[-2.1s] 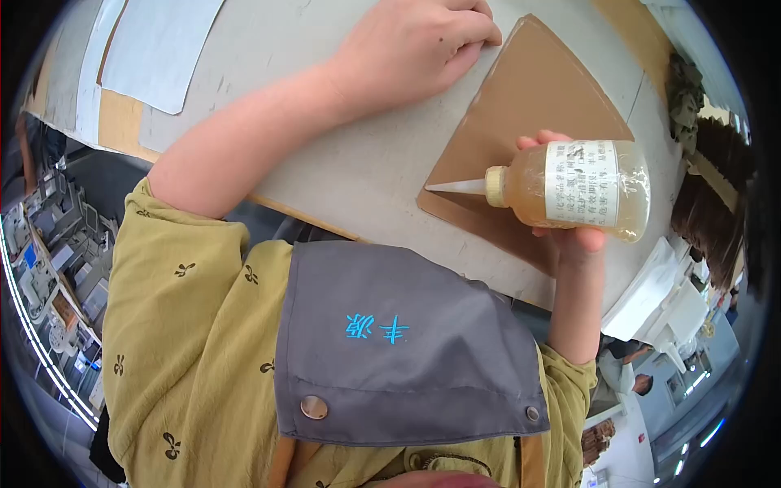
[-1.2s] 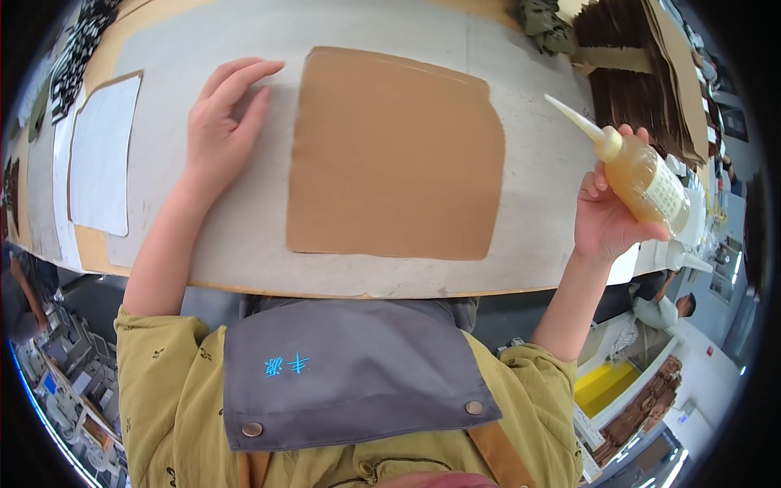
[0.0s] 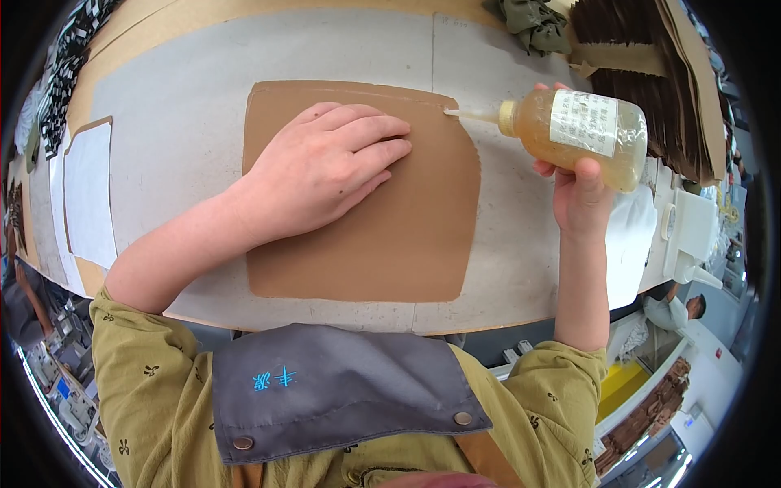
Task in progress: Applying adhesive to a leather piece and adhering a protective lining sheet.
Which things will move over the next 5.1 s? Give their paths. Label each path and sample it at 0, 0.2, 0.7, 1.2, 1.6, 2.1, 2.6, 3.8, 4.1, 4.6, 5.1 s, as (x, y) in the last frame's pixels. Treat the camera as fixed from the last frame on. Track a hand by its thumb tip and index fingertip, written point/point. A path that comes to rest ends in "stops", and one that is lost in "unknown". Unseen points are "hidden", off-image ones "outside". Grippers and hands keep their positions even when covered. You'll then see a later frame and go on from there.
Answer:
glue squeeze bottle with nozzle: (574, 132) (575, 133) (573, 137) (580, 146) (581, 153) (583, 158) (588, 181) (585, 221) (578, 239) (569, 270) (555, 291)
left hand: (378, 172)/(406, 146) (376, 171)/(404, 146) (373, 172)/(404, 147) (373, 170)/(403, 145) (372, 170)/(401, 145) (369, 169)/(400, 146) (366, 167)/(401, 143) (195, 170)/(197, 139) (197, 166)/(200, 137) stops
right hand: (588, 167)/(563, 89) (590, 170)/(564, 89) (583, 177)/(560, 87) (584, 195)/(566, 94) (586, 203)/(571, 99) (585, 208)/(569, 104) (593, 229)/(578, 124) (594, 273)/(572, 166) (591, 295)/(564, 174) (582, 337)/(551, 211) (569, 361)/(549, 245)

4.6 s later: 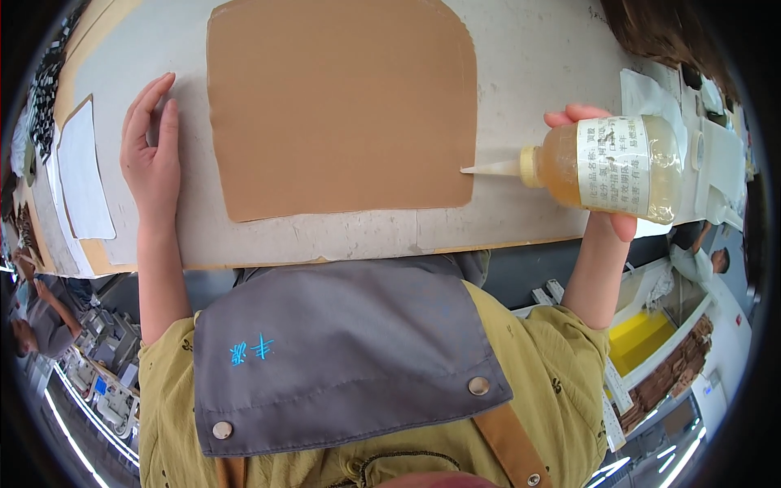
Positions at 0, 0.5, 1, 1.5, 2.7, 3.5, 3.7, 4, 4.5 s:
glue squeeze bottle with nozzle: (603, 166) (589, 194) (599, 251) (573, 270) (573, 267) (615, 143) (612, 121) (610, 135) (596, 200)
left hand: (169, 103)/(171, 77) (168, 104)/(172, 80) (175, 106)/(174, 77) (352, 199)/(382, 183) (223, 174)/(234, 152) (183, 203)/(176, 178) stops
right hand: (628, 253)/(571, 100) (612, 287)/(575, 135) (605, 311)/(600, 194) (567, 326)/(580, 210) (586, 329)/(578, 208) (629, 201)/(609, 90) (627, 175)/(599, 75) (629, 185)/(596, 86) (606, 266)/(574, 137)

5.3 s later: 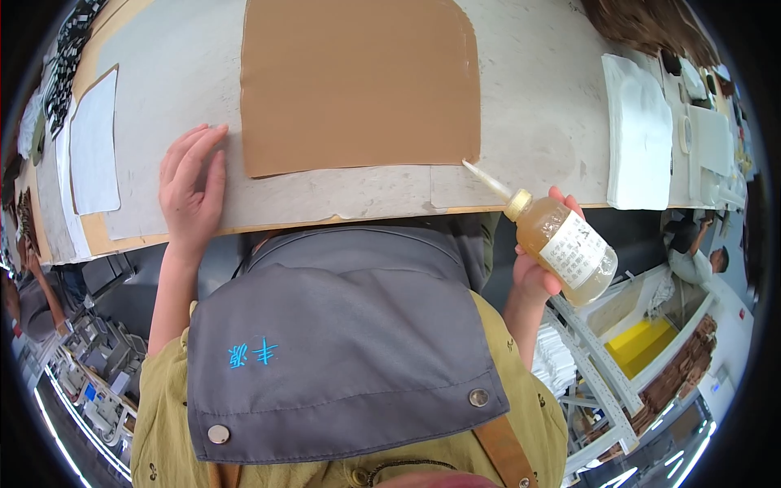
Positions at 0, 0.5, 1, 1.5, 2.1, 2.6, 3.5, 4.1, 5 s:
glue squeeze bottle with nozzle: (561, 246) (536, 239) (516, 235) (491, 228) (487, 221) (455, 245) (543, 255) (674, 199) (675, 148)
left hand: (212, 156)/(221, 129) (217, 154)/(225, 131) (226, 156)/(233, 135) (237, 168)/(255, 153) (280, 166)/(298, 156) (281, 173)/(299, 159) (257, 177)/(270, 165) (211, 163)/(217, 138) (230, 145)/(246, 125)
right hand: (547, 292)/(568, 192) (518, 288)/(544, 178) (480, 301)/(517, 169) (447, 295)/(483, 155) (444, 309)/(464, 148) (397, 306)/(419, 174) (488, 310)/(551, 190) (712, 216)/(693, 177) (650, 147)/(652, 124)

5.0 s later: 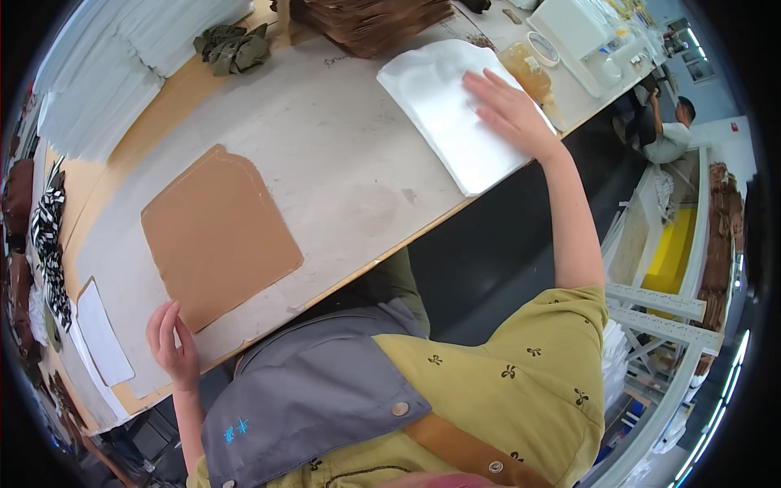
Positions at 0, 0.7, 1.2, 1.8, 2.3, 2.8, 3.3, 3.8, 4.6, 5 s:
white lining sheet: (461, 112) (461, 112) (461, 112) (461, 112) (471, 114) (466, 111) (456, 117) (449, 102) (442, 95) (449, 103)
left hand: (172, 318)/(172, 304) (390, 184)/(424, 159) (535, 283)/(568, 257) (470, 214)/(496, 198) (447, 190)/(469, 177) (432, 158)/(455, 151) (411, 181)/(442, 154) (459, 171)/(463, 122) (394, 78)/(376, 63) (367, 81)/(387, 110)
right hand: (486, 107)/(475, 83) (513, 156)/(517, 133) (570, 171)/(572, 159) (507, 139)/(510, 130) (508, 188)/(506, 152) (498, 178)/(491, 156) (483, 176)/(484, 168) (482, 132)/(488, 128) (455, 118)/(446, 92) (463, 99)/(464, 91)

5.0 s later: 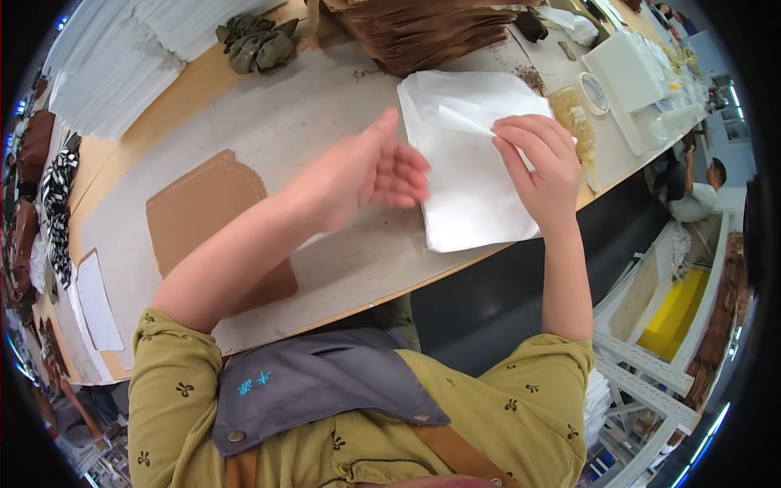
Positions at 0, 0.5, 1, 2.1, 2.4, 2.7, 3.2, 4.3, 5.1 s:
white lining sheet: (478, 144) (475, 163) (435, 86) (261, 259) (209, 268) (201, 239) (202, 221) (207, 216) (209, 216)
left hand: (389, 109)/(409, 140) (425, 126)/(436, 138) (358, 53)/(460, 16) (191, 283)/(188, 251) (167, 286)/(152, 269) (158, 257)/(155, 244) (161, 240)/(159, 225) (163, 234)/(162, 218) (165, 234)/(163, 219)
right hand: (494, 144)/(497, 137) (468, 224)/(470, 207) (496, 195)/(529, 156) (327, 252)/(336, 221) (256, 258)/(236, 246) (242, 227)/(225, 216) (247, 202)/(232, 191) (252, 193)/(240, 182) (253, 192)/(241, 182)

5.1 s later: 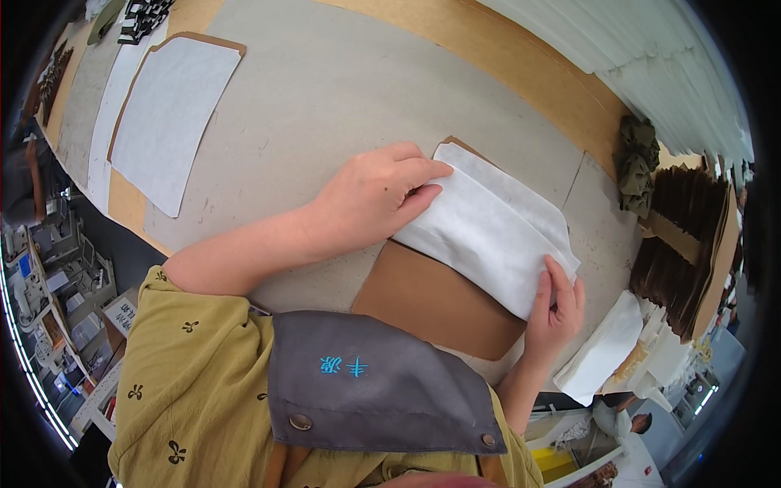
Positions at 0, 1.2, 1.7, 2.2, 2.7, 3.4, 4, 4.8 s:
white lining sheet: (488, 229) (602, 268) (624, 308) (576, 375) (493, 315) (482, 269) (488, 237) (491, 234)
left hand: (429, 188)/(447, 172) (409, 194)/(442, 161) (421, 216)/(436, 198) (464, 274)/(505, 263) (422, 288)/(433, 263) (420, 226)/(434, 210) (424, 196)/(438, 179) (430, 198)/(443, 180)
right hand: (545, 273)/(549, 259) (649, 303)/(658, 286) (653, 344)/(668, 330) (608, 432)/(622, 448) (555, 349)/(568, 343) (535, 311)/(542, 299) (546, 280)/(551, 267) (547, 279)/(553, 266)

